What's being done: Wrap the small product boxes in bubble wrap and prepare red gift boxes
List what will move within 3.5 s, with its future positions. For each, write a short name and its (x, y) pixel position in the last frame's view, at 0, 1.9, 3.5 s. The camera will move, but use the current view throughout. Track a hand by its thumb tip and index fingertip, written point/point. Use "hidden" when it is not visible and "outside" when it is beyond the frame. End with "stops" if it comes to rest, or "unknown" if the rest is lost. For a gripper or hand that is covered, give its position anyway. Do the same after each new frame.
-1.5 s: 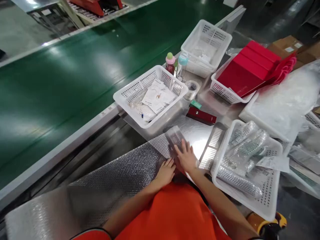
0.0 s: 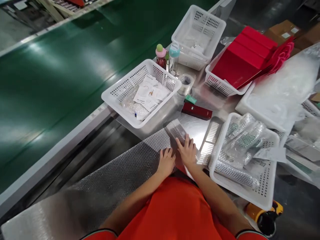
long bubble wrap sheet: (115, 183) (119, 174) (131, 173)
left hand: (173, 162)/(176, 153) (157, 147)/(157, 138) (152, 139)/(152, 140)
right hand: (181, 148)/(177, 137) (194, 192)/(193, 185) (199, 180)/(199, 176)

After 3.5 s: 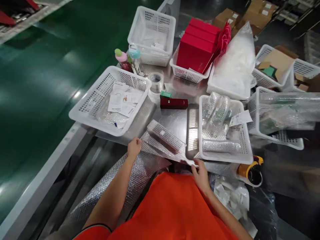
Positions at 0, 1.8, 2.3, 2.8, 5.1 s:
long dark red product box: (166, 139) (159, 142) (158, 146) (159, 145) hidden
black cutting knife: (190, 163) (217, 164) stops
yellow tape dispenser: (251, 171) (251, 171) (251, 171) (212, 193) (171, 165)
left hand: (139, 141)/(140, 143) (160, 144)/(162, 142) (160, 152)/(163, 148) (158, 153)/(162, 150) unknown
right hand: (192, 161)/(192, 157) (196, 155)/(198, 145) (240, 168)/(246, 172) (216, 202)/(212, 202) (171, 160)/(176, 169)

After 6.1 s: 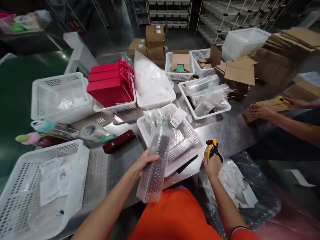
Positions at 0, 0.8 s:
long dark red product box: (147, 189) (181, 150)
right hand: (207, 157)/(212, 154) (187, 155)/(182, 146)

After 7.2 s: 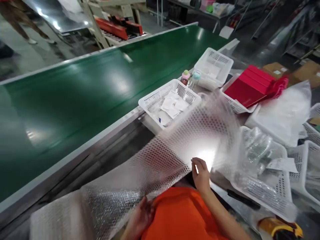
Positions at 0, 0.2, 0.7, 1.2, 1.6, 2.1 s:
long dark red product box: hidden (211, 124) (211, 124) (211, 123) (193, 142) (191, 144)
long bubble wrap sheet: (147, 167) (148, 172) (164, 165) (157, 169) (149, 176) (143, 179)
left hand: (150, 196)/(149, 204) (171, 184)/(171, 199) (187, 163)/(187, 149) (188, 164)/(189, 150) (188, 163)/(185, 146) (188, 162)/(185, 147)
right hand: (194, 164)/(189, 161) (194, 166)/(190, 163) (211, 142)/(207, 139) (213, 129)/(214, 121) (195, 148)/(195, 139) (193, 150)/(194, 141)

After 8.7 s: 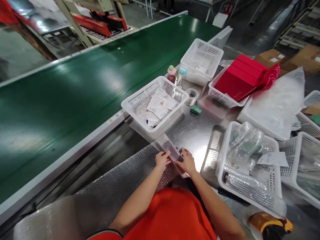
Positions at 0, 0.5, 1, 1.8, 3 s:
long dark red product box: (174, 155) (186, 144) (178, 146) (179, 146) (179, 149)
long bubble wrap sheet: (120, 185) (132, 175) (127, 178) (129, 177) (133, 176)
black cutting knife: hidden hidden hidden (234, 198) (233, 216)
left hand: (171, 150)/(168, 154) (184, 143)/(184, 146) (179, 174)/(183, 166) (180, 179)/(183, 168) (159, 153)/(158, 144)
right hand: (176, 161)/(179, 149) (189, 151)/(191, 141) (180, 156)/(182, 148) (181, 158)/(180, 149) (226, 214)/(223, 216)

